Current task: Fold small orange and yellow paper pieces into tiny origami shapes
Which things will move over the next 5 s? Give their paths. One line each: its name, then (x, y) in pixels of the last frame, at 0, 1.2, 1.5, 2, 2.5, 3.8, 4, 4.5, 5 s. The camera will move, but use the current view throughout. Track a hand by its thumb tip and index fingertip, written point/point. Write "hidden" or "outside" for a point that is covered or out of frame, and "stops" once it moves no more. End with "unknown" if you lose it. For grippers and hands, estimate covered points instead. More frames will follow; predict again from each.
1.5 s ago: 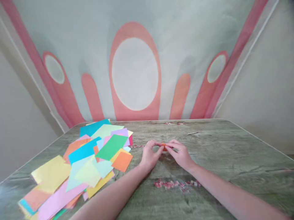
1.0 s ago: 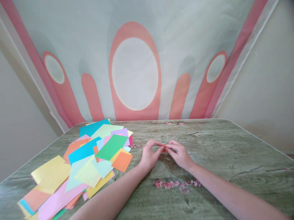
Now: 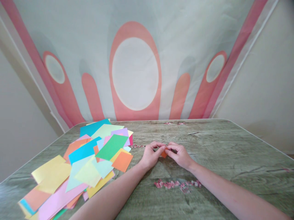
small folded orange paper: (164, 153) (166, 148) (165, 146) (164, 144) (165, 148) stops
left hand: (164, 148)/(165, 147) (164, 146)/(164, 147) (162, 144)/(162, 146) (161, 143)/(162, 145) (164, 146)/(164, 148) (167, 151)/(164, 156) (165, 149)/(163, 155) (163, 149)/(165, 143) (164, 154)/(167, 147)
right hand: (166, 151)/(166, 155) (165, 150)/(168, 154) (164, 151)/(168, 155) (165, 150)/(168, 154) (168, 145)/(168, 150) (168, 143)/(167, 146) (170, 143)/(169, 146) (168, 142)/(168, 144) (172, 147)/(169, 147)

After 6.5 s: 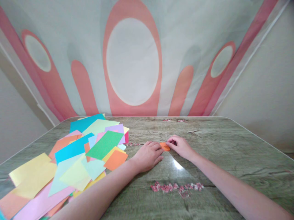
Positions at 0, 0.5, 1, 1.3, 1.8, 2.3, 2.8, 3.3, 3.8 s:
left hand: (164, 159)/(165, 153) (165, 158)/(166, 151) (164, 159)/(166, 151) (164, 159)/(165, 151) (163, 158)/(165, 151) (164, 159)/(165, 152) (164, 158)/(165, 152) (164, 157)/(165, 152) (165, 157)/(168, 146)
right hand: (167, 144)/(167, 145) (167, 148)/(167, 145) (174, 144)/(168, 142) (180, 152)/(166, 149) (184, 153)/(168, 153) (180, 150)/(166, 147) (183, 153)/(169, 154) (183, 155)/(168, 152) (170, 151)/(166, 146)

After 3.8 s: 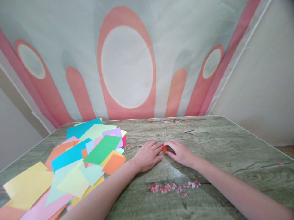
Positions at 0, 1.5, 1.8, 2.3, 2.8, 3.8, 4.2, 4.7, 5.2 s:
left hand: (163, 158)/(166, 147) (159, 158)/(162, 153) (160, 157)/(162, 153) (160, 157)/(162, 155) (160, 159)/(161, 156) (164, 164)/(164, 153) (164, 164)/(164, 153) (164, 165)/(164, 152) (164, 166)/(162, 155)
right hand: (168, 152)/(163, 147) (173, 151)/(166, 143) (169, 152)/(163, 149) (167, 150)/(165, 151) (165, 146)/(164, 148) stops

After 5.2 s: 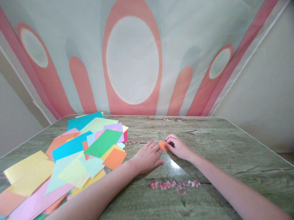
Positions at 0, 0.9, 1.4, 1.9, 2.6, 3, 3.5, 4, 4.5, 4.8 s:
left hand: (165, 164)/(163, 152) (164, 163)/(163, 151) (164, 162)/(163, 153) (164, 158)/(166, 151) (165, 158)/(166, 152) (164, 158)/(165, 153) (165, 159)/(163, 153) (158, 152)/(162, 149) (157, 151)/(163, 143) (157, 151)/(162, 146)
right hand: (166, 144)/(168, 147) (166, 145)/(167, 147) (166, 145)/(168, 147) (166, 145)/(167, 145) (167, 145)/(167, 138) (171, 143)/(168, 137) (167, 151)/(163, 148) (166, 153)/(163, 150) (167, 156)/(161, 150) (168, 153)/(161, 148)

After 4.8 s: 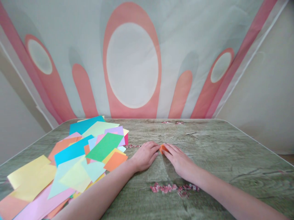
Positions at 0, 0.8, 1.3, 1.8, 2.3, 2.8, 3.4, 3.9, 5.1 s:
left hand: (158, 154)/(162, 148) (158, 153)/(160, 152) (158, 154)/(159, 154) (158, 153)/(158, 154) (159, 150)/(159, 151) (158, 147)/(156, 150) (157, 147)/(156, 150) (157, 150)/(160, 150) (161, 161)/(161, 150)
right hand: (169, 156)/(162, 151) (170, 156)/(159, 150) (165, 156)/(159, 151) (166, 155)/(159, 152) (169, 152)/(159, 150) (173, 152)/(160, 149) (169, 154)/(160, 151) stops

